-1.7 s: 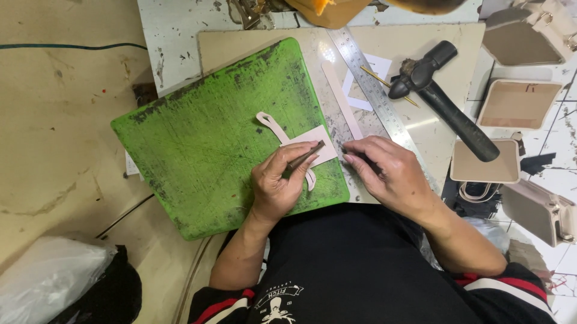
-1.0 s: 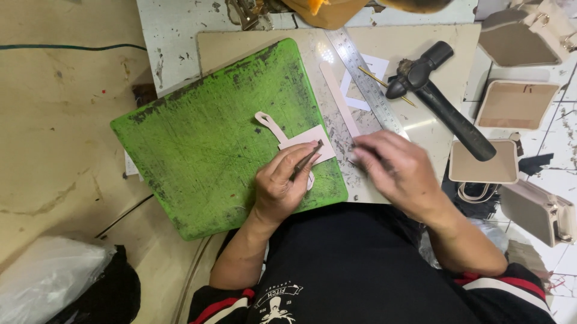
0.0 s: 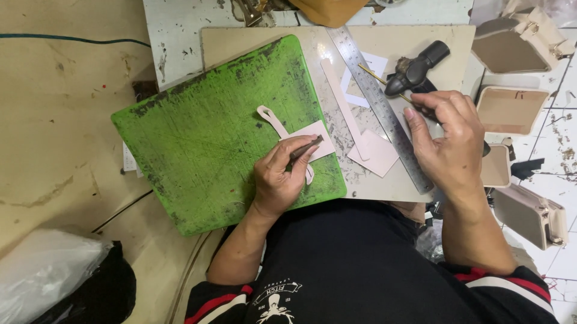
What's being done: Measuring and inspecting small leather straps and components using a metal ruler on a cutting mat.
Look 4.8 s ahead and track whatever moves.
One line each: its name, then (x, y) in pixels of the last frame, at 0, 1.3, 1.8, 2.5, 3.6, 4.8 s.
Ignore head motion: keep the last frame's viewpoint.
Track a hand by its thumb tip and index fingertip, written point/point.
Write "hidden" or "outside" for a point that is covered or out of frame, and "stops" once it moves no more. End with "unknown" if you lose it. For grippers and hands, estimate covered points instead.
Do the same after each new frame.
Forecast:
black hammer: (431, 94) (402, 144) (351, 181) (397, 109) (381, 73) (390, 94)
metal slot punch: (306, 148) (323, 149) (317, 143) (319, 140) (291, 136) (305, 147)
pink square leather tag: (312, 141) (301, 147) (299, 145) (301, 144) (310, 143) (309, 137)
left hand: (318, 151)/(310, 140) (316, 148)/(321, 136) (316, 150)/(320, 142) (318, 146)/(317, 137) (301, 141)/(296, 131) (317, 144)/(315, 138)
right hand: (408, 108)/(414, 98) (402, 152)/(392, 143) (354, 187)/(343, 167) (397, 118)/(399, 92) (346, 115)/(345, 114) (373, 103)/(376, 102)

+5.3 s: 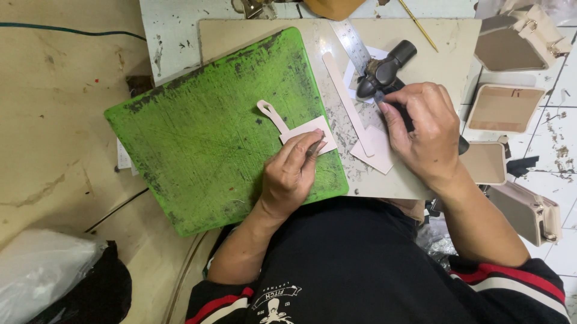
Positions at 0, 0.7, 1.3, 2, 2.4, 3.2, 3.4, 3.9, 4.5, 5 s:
black hammer: (398, 92) (401, 89) (385, 202) (413, 90) (404, 92) (403, 93) (404, 94) (405, 94) (394, 143) (366, 160)
metal slot punch: (315, 148) (326, 142) (325, 144) (295, 146) (307, 144) (313, 149) (313, 149) (322, 147) (326, 141) (323, 142)
left hand: (322, 145)/(322, 139) (317, 147)/(323, 137) (316, 145)/(322, 133) (303, 147)/(297, 137) (318, 147)/(310, 135) (321, 150)/(316, 137) (322, 150)/(317, 136) (313, 148)/(318, 133) (309, 144)/(321, 128) (322, 143)/(321, 131)
right hand: (383, 100)/(388, 98) (400, 102)/(410, 80) (402, 228)/(391, 192) (412, 106)/(418, 79) (401, 104)/(408, 79) (398, 106)/(408, 81) (397, 106)/(407, 81) (399, 106)/(409, 80) (398, 172)/(396, 139) (377, 190)/(367, 159)

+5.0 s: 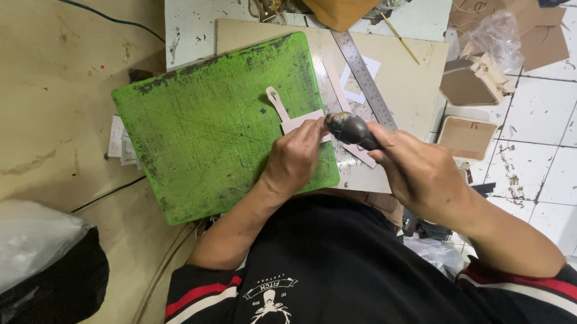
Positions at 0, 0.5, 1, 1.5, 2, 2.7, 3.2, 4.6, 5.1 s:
black hammer: (365, 138) (411, 170) (375, 147) (404, 104) (391, 82) (397, 92) stops
metal slot punch: (324, 129) (329, 130) (325, 132) (318, 129) (303, 62) (298, 35) (278, 3) outside outside
pink square leather tag: (304, 124) (304, 125) (304, 125) (306, 127) (308, 130) (308, 130) (308, 130) (330, 179) (328, 181)
thin yellow marking pen: (400, 38) (400, 38) (400, 38) (400, 38) (400, 38) (396, 27) (384, 11) hidden hidden
left hand: (323, 129)/(323, 119) (314, 132)/(324, 117) (328, 135)/(328, 120) (318, 138)/(321, 137) (308, 76)/(300, 75) (294, 53)/(287, 41) (257, 13)/outside (330, 182)/(336, 171) (328, 181)/(325, 170)
right hand: (376, 159)/(370, 126) (430, 174)/(403, 142) (389, 165)/(383, 135) (409, 119)/(407, 89) (390, 89)/(395, 67) (420, 17)/(412, 15) (394, 19)/(406, 37) (353, 172)/(346, 163) (349, 172)/(344, 164)

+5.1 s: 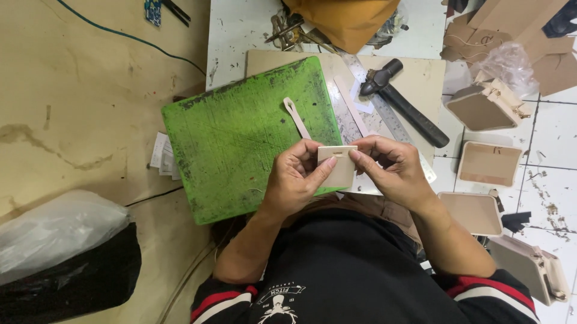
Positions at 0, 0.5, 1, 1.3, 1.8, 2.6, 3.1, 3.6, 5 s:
black hammer: (401, 103) (401, 103) (401, 103) (401, 103) (401, 103) (401, 103) (401, 103) (397, 97) (413, 89)
pink square leather tag: (336, 167) (298, 146) (282, 150) (282, 152) (282, 145) stops
pink square leather tag: (378, 143) (378, 143) (378, 143) (378, 143) (369, 144) (373, 144) (364, 126) (365, 143) (365, 143)
leather strap with slotted ends: (303, 131) (303, 131) (303, 131) (303, 131) (303, 131) (301, 123) (306, 118) (299, 115) (308, 134)
straight pink leather strip: (354, 114) (353, 111) (341, 144) (334, 147) stops
left hand: (334, 161)/(332, 153) (300, 137)/(298, 137) (286, 141)/(284, 134) (289, 146)/(283, 139) (292, 135)/(279, 123) (307, 126)/(298, 105) (291, 117)/(288, 114) (280, 113)/(292, 108) (283, 132)/(294, 126)
right hand: (353, 153)/(348, 147) (354, 123)/(363, 115) (345, 153)/(344, 154) (336, 151)/(338, 153) (367, 144)/(371, 139) (364, 156)/(381, 127) (352, 118)/(357, 103) (389, 107)/(399, 88) (379, 131)/(388, 118)

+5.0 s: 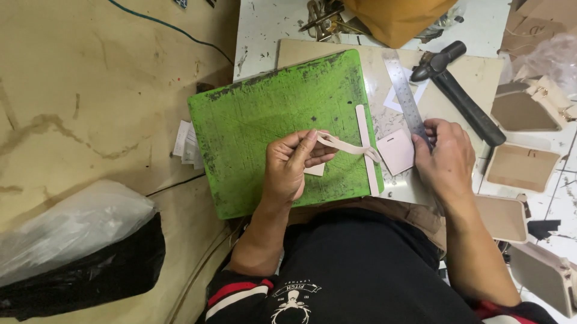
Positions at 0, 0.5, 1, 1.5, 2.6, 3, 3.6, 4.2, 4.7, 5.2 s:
steel ruler: (416, 128) (432, 152) (410, 188) stops
left hand: (315, 137)/(327, 131) (313, 138)/(325, 134) (320, 143)/(333, 141) (321, 144)/(333, 141) (321, 144)/(334, 142) (320, 143)/(334, 141) (319, 145)/(333, 144) stops
right hand: (416, 137)/(427, 123) (451, 167)/(449, 175) (406, 190)/(410, 184) stops

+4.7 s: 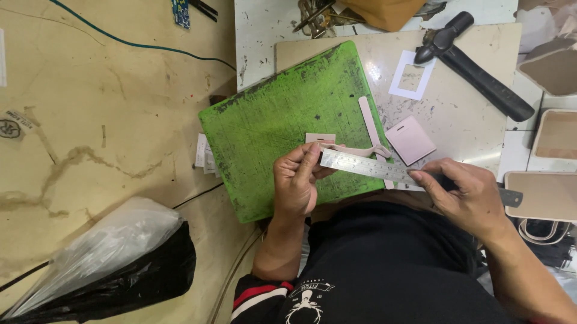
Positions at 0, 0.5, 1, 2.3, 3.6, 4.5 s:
leather strap with slotted ends: (358, 152) (357, 151) (357, 152) (302, 134) (328, 146) (328, 146)
steel ruler: (420, 178) (421, 178) (420, 178) (379, 176) (369, 177) (369, 177)
left hand: (316, 148)/(331, 144) (316, 148)/(330, 144) (317, 148)/(330, 145) (287, 129)/(303, 127) (292, 136)/(302, 133) (290, 140)/(301, 133)
right hand: (414, 178)/(422, 172) (415, 178)/(422, 172) (414, 179)/(421, 171) (390, 193)/(392, 175) (375, 191)/(375, 173) (373, 189)/(373, 172)

